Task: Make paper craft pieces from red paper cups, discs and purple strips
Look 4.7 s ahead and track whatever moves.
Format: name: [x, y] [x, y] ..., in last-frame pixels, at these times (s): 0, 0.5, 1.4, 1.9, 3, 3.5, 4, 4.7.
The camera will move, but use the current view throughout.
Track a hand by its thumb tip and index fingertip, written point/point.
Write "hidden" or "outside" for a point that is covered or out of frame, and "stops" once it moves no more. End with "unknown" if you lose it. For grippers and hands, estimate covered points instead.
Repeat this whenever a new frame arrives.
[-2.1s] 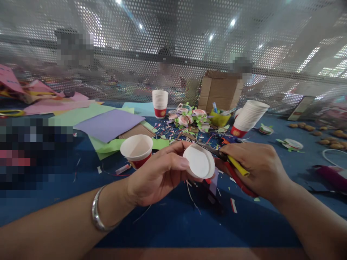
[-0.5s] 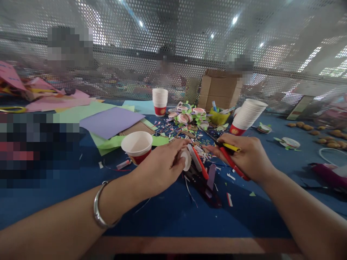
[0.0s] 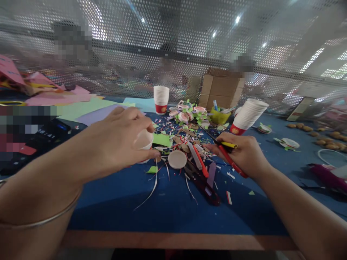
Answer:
red and yellow scissors: [219, 144] [218, 144] [216, 144] [227, 140] [211, 155] [205, 160] stops
red paper cup: [144, 142] [158, 137] [190, 128] [192, 130] [185, 119] [186, 120] [186, 120] [187, 124]
right hand: [208, 147]/[218, 150] [206, 149]/[218, 152] [200, 150]/[210, 156] [209, 140]/[215, 135] [203, 160]/[201, 167] [196, 170]/[199, 170] [193, 173]/[199, 168] [194, 170]/[203, 171]

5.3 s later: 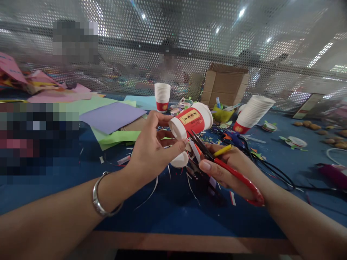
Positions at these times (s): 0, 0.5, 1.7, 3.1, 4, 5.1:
red paper cup: [191, 121] [188, 119] [191, 123] [192, 123] [201, 129] [196, 127]
left hand: [189, 140]/[173, 124] [187, 138]/[169, 121] [187, 141]/[173, 125] [188, 140]/[173, 127] [197, 149]/[185, 133] [185, 128]/[175, 126]
right hand: [196, 167]/[198, 165] [193, 168]/[205, 170] [192, 170]/[187, 159] [191, 169]/[192, 168] [195, 156]/[200, 175] [189, 155]/[199, 166]

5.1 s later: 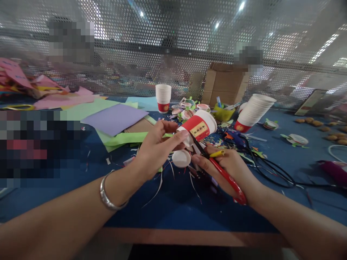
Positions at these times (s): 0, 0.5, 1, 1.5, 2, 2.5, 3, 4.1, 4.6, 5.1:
left hand: [187, 130]/[177, 128] [191, 134]/[183, 132] [195, 138]/[184, 134] [197, 143]/[188, 135] [194, 135]/[185, 133] [194, 133]/[186, 134] [198, 138]/[186, 137] [189, 128]/[185, 133] [196, 138]/[187, 137] [196, 141]/[188, 133]
right hand: [192, 155]/[201, 165] [190, 156]/[197, 161] [192, 157]/[202, 169] [194, 154]/[204, 168] [192, 153]/[195, 162] [191, 153]/[200, 167] [193, 150]/[199, 166] [194, 153]/[203, 169] [193, 155]/[199, 169] [194, 153]/[211, 173]

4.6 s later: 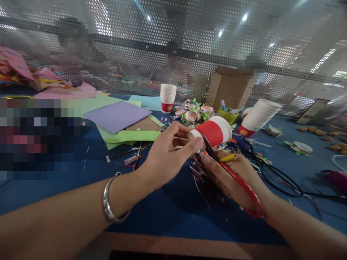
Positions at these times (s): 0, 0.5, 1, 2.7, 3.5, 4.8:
red and yellow scissors: [217, 160] [219, 160] [221, 161] [213, 141] [212, 143] [215, 148]
red paper cup: [211, 133] [211, 129] [214, 133] [207, 114] [206, 114] [211, 117]
left hand: [205, 139]/[194, 137] [205, 141]/[196, 132] [208, 149]/[204, 138] [200, 129]/[190, 118] [200, 125]/[193, 123] [201, 132]/[199, 127]
right hand: [201, 156]/[205, 172] [202, 154]/[218, 176] [202, 157]/[217, 179] [199, 135]/[201, 154] [198, 138]/[200, 154] [201, 141]/[208, 160]

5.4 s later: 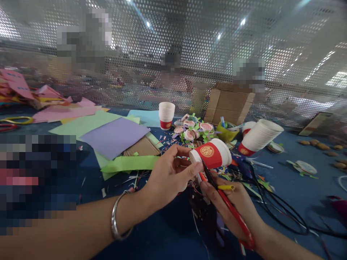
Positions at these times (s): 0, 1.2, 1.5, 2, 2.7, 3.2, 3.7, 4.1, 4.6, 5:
red and yellow scissors: [216, 187] [219, 190] [216, 189] [217, 191] [218, 192] [220, 193] [226, 185] [224, 175] [233, 178] [234, 179]
red paper cup: [211, 155] [214, 157] [213, 156] [212, 158] [214, 159] [214, 159] [215, 152] [215, 152] [214, 163] [215, 167]
white cup-base disc: hidden hidden hidden hidden hidden hidden [199, 166] [189, 156] [190, 178] [173, 168]
left hand: [203, 163]/[191, 156] [205, 173]/[196, 153] [202, 164]/[192, 156] [202, 173]/[195, 164] [201, 178]/[201, 166] [203, 179]/[205, 165] [202, 177]/[201, 162] [189, 153]/[188, 144] [183, 167]/[192, 165] [168, 159]/[178, 159]
right hand: [200, 182]/[198, 189] [203, 185]/[210, 202] [201, 184]/[197, 187] [200, 188]/[200, 195] [202, 187]/[212, 205] [201, 190]/[213, 205] [211, 179]/[213, 199] [209, 172]/[221, 190] [222, 165]/[219, 189] [225, 168]/[217, 185]

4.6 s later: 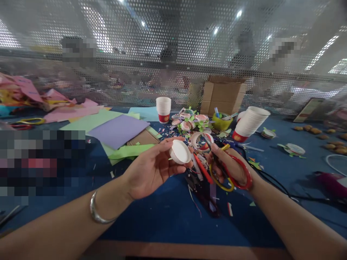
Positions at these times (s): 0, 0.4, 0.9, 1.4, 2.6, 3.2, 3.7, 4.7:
red and yellow scissors: [220, 154] [219, 154] [210, 164] [207, 164] [208, 169] stops
white cup-base disc: [181, 152] [167, 147] [185, 163] [189, 167] [189, 170] [190, 174] [187, 169] [184, 163]
left hand: [174, 142]/[183, 142] [162, 139]/[172, 140] [179, 156]/[182, 152] [183, 162]/[190, 154] [182, 158]/[194, 162] [183, 160]/[195, 168] [181, 154]/[195, 166] [191, 178]/[179, 151]
right hand: [209, 143]/[209, 165] [211, 144]/[207, 162] [197, 168]/[200, 166] [202, 168]/[200, 163] [203, 167]/[202, 165] [205, 168]/[203, 168] [205, 164]/[202, 163] [189, 181]/[197, 164]

